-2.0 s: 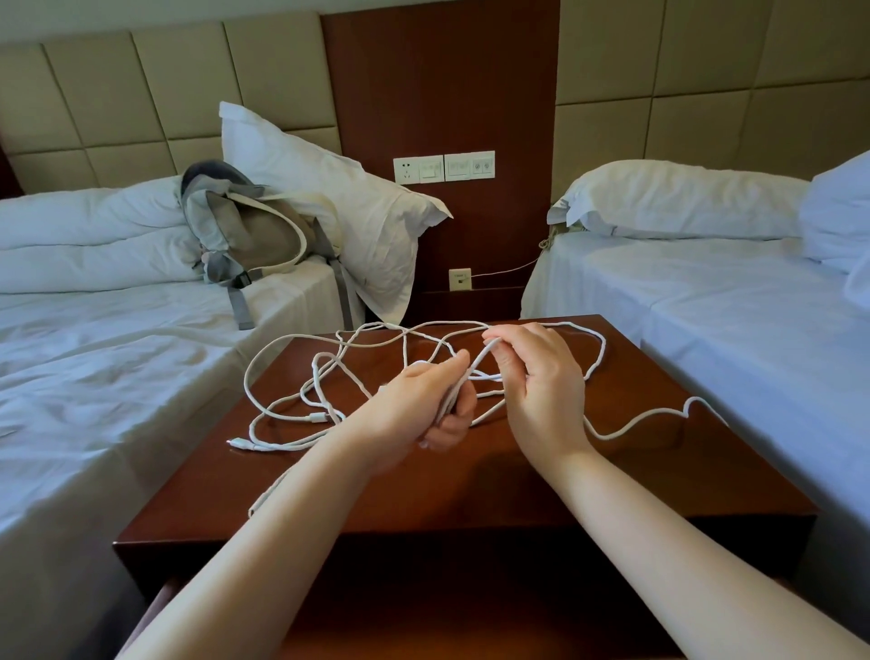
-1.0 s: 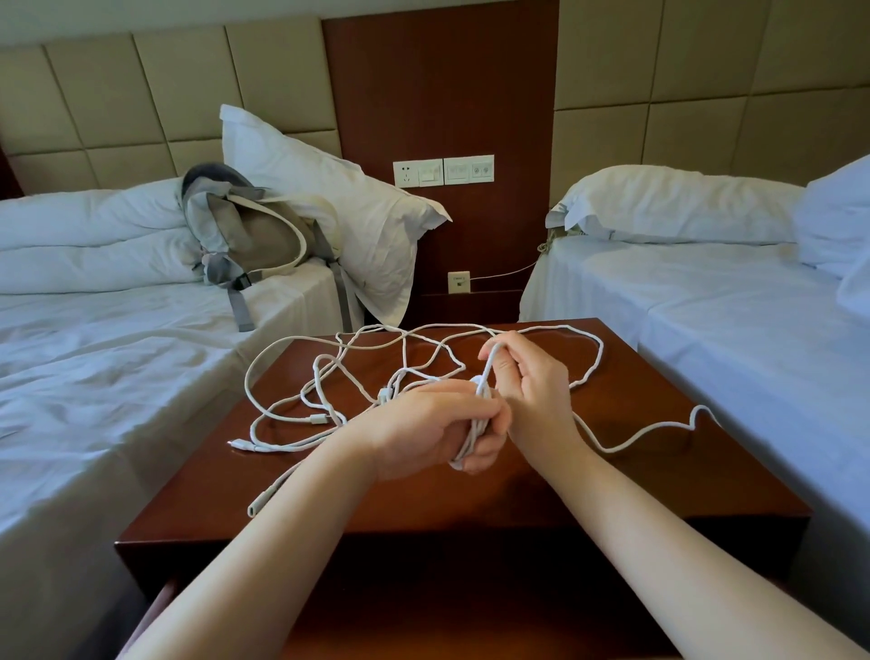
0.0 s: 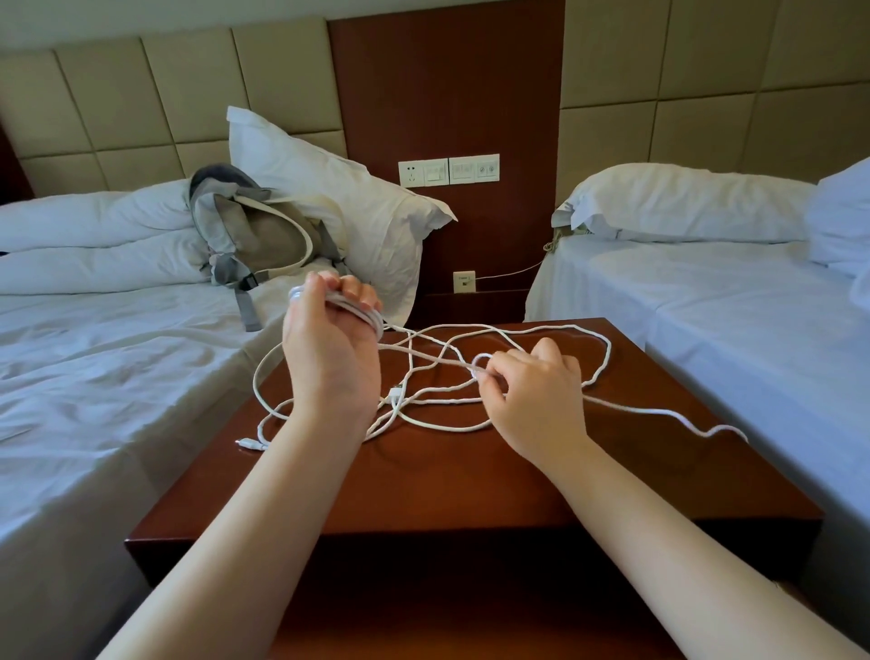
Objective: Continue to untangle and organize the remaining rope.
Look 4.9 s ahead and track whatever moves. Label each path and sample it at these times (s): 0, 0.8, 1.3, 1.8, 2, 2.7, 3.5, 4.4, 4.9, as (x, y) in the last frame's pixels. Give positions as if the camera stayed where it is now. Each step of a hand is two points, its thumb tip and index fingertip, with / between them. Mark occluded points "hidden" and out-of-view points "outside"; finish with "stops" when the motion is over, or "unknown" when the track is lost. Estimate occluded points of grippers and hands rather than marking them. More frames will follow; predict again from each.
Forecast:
white charging cable: (362, 316) (443, 370) (474, 407) (452, 382) (424, 351) (366, 325) (410, 359) (445, 389) (369, 331)
left hand: (329, 273)/(340, 286) (430, 353)/(424, 386) (490, 418)/(452, 437) (441, 292)/(442, 318) (387, 291)/(385, 304) (381, 315)/(416, 344) (433, 366)/(434, 398) (458, 312)/(460, 340) (369, 313)/(387, 324)
right hand: (487, 364)/(490, 383) (503, 338)/(495, 336) (510, 340)/(501, 353) (454, 393)/(454, 391) (445, 411)/(437, 419) (456, 377)/(455, 369) (468, 359)/(480, 359) (470, 373)/(462, 376) (444, 393)/(458, 402)

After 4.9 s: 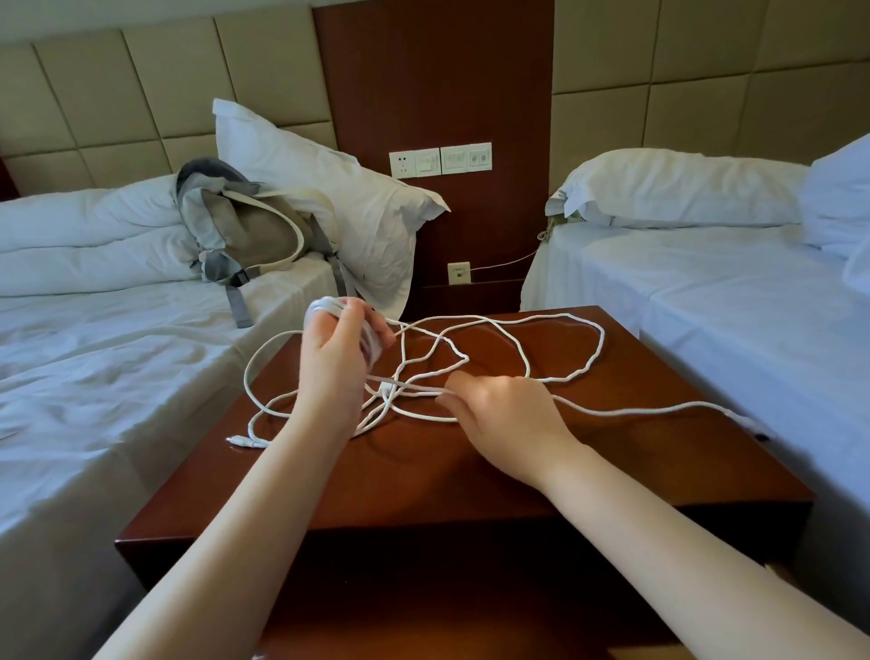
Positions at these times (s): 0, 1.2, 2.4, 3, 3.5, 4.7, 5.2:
white charging cable: (356, 324) (437, 413) (460, 386) (444, 351) (425, 346) (508, 399) (480, 387)
left hand: (356, 306)/(374, 317) (453, 428)/(462, 438) (439, 325)/(459, 365) (416, 322)/(427, 349) (381, 312)/(389, 357) (494, 350)/(501, 395) (471, 359)/(471, 388)
right hand: (434, 385)/(448, 393) (457, 370)/(430, 373) (480, 333)/(476, 369) (482, 313)/(468, 342) (448, 327)/(446, 359) (482, 321)/(494, 356) (486, 297)/(494, 337)

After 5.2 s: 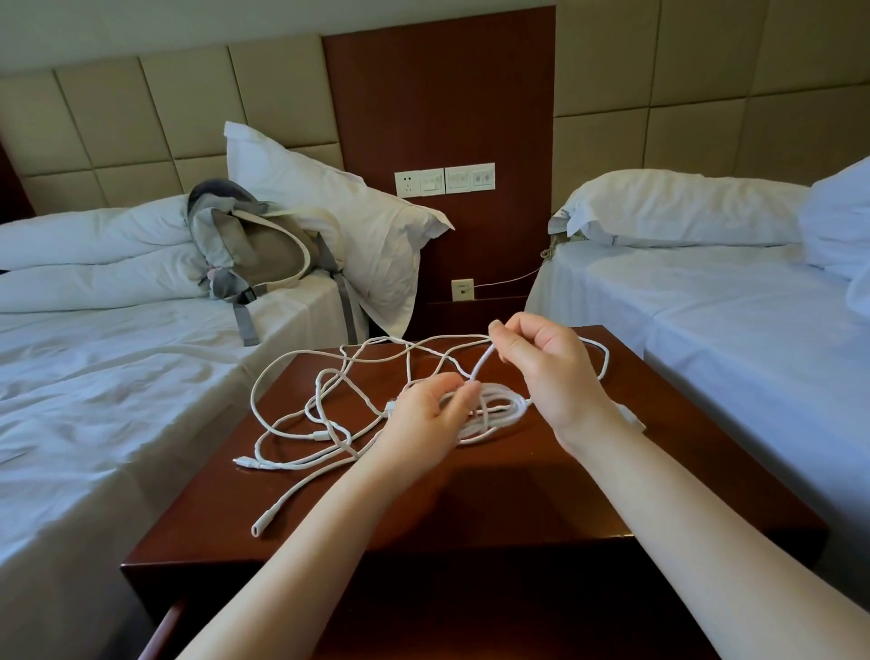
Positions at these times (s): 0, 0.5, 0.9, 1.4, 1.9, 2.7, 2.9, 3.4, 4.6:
white charging cable: (487, 411) (427, 376) (421, 359) (501, 428) (469, 411) (461, 406) (476, 434) (451, 409) (443, 379)
left hand: (478, 382)/(478, 412) (395, 359)/(407, 379) (387, 337)/(392, 362) (492, 394)/(475, 417) (455, 387)/(446, 406) (459, 365)/(441, 396) (477, 401)/(458, 421) (439, 378)/(444, 398) (418, 372)/(423, 382)
right hand: (492, 322)/(500, 362) (431, 405)/(433, 440) (452, 394)/(472, 432) (484, 365)/(495, 392) (478, 363)/(473, 390) (476, 382)/(492, 411) (486, 374)/(491, 398) (460, 397)/(459, 412) (455, 396)/(451, 395)

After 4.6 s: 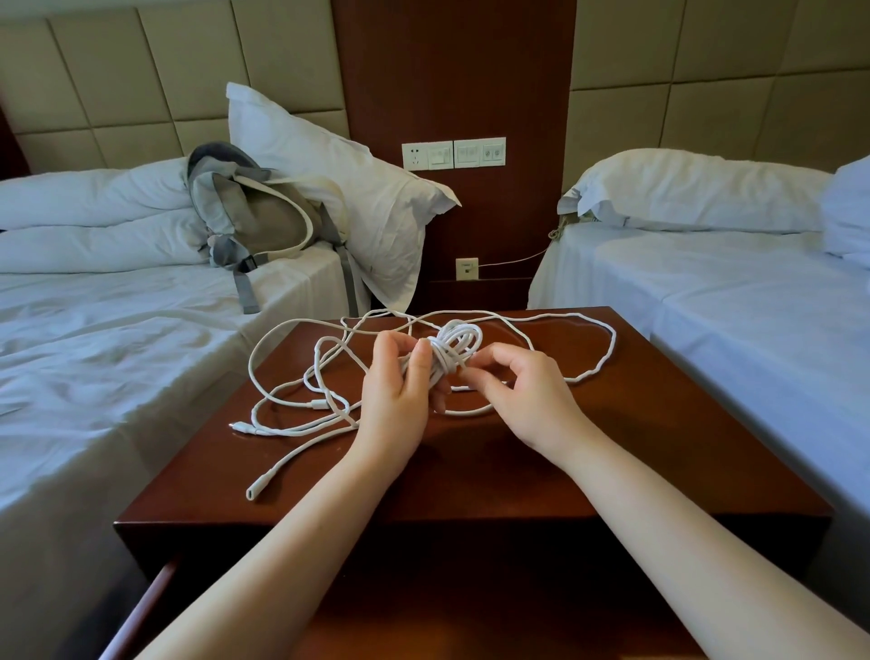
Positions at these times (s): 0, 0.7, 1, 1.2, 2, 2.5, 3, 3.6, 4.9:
white charging cable: (446, 350) (466, 361) (468, 371) (469, 377) (464, 380) (475, 389) (453, 371) (482, 392) (479, 382)
left hand: (421, 341)/(425, 352) (465, 365)/(456, 358) (465, 370)/(467, 363) (465, 367)/(469, 381) (464, 373)/(466, 369) (474, 389)/(481, 368) (460, 391)/(446, 326) (476, 410)/(479, 346) (463, 400)/(467, 326)
right hand: (458, 368)/(454, 367) (473, 347)/(472, 361) (485, 346)/(492, 336) (492, 352)/(488, 359) (480, 360)/(477, 363) (510, 338)/(503, 355) (462, 383)/(476, 388) (494, 349)/(497, 366) (488, 343)/(495, 352)

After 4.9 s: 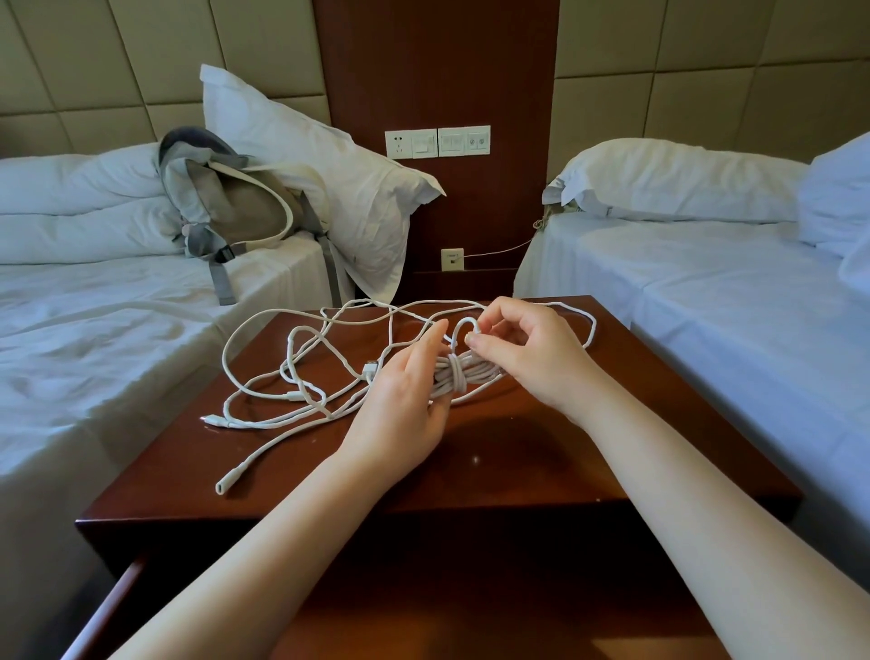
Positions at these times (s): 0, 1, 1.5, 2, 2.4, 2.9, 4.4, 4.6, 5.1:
white charging cable: (457, 372) (455, 370) (447, 365) (443, 360) (446, 357) (443, 356) (432, 358) (433, 359) (442, 366)
left hand: (441, 390)/(444, 315) (460, 385)/(450, 341) (454, 381)/(443, 343) (447, 376)/(435, 324) (452, 377)/(444, 342) (446, 376)/(439, 342) (437, 358)/(425, 333) (435, 358)/(421, 332) (447, 364)/(442, 343)
right hand: (465, 332)/(471, 340) (468, 338)/(476, 351) (456, 340)/(465, 346) (459, 335)/(468, 341) (462, 341)/(472, 350) (464, 344)/(470, 352) (451, 369)/(441, 321) (445, 372)/(446, 337) (452, 367)/(459, 358)

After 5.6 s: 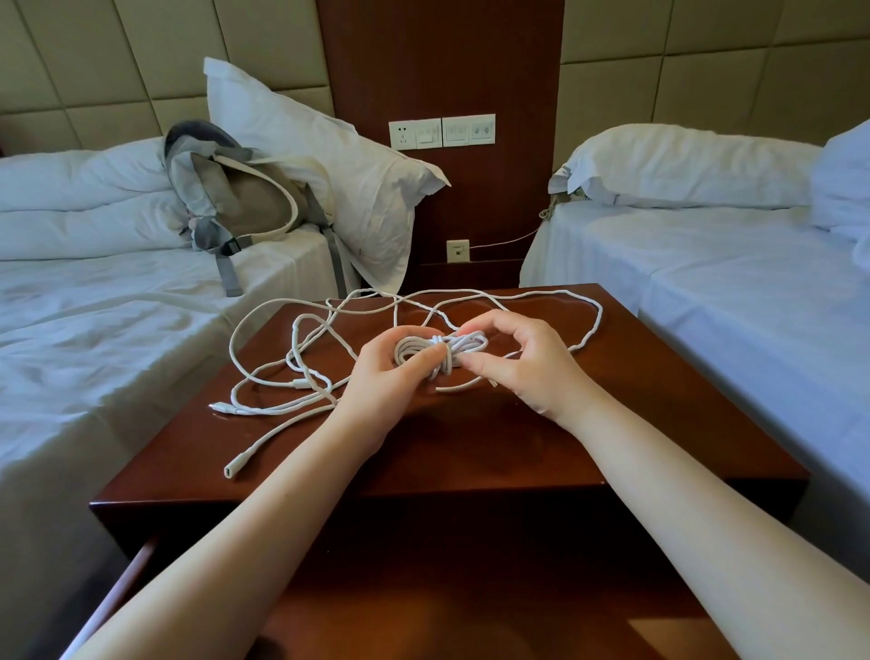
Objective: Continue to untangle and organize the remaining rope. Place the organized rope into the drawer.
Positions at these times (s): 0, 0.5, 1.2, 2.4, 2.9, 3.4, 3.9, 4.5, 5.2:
white charging cable: (442, 350) (434, 352) (439, 352) (289, 625) outside outside stops
left hand: (446, 345)/(448, 335) (431, 346)/(440, 339) (428, 332)/(435, 333) (243, 577)/(254, 566) (254, 609)/(268, 595) (254, 618)/(265, 606) (245, 605)/(258, 590) (278, 401)/(279, 400) (305, 370)/(303, 390)
right hand: (452, 352)/(451, 336) (469, 351)/(453, 322) (457, 359)/(452, 331) outside/(294, 636) outside outside outside (350, 421)/(341, 417) (370, 395)/(356, 372)

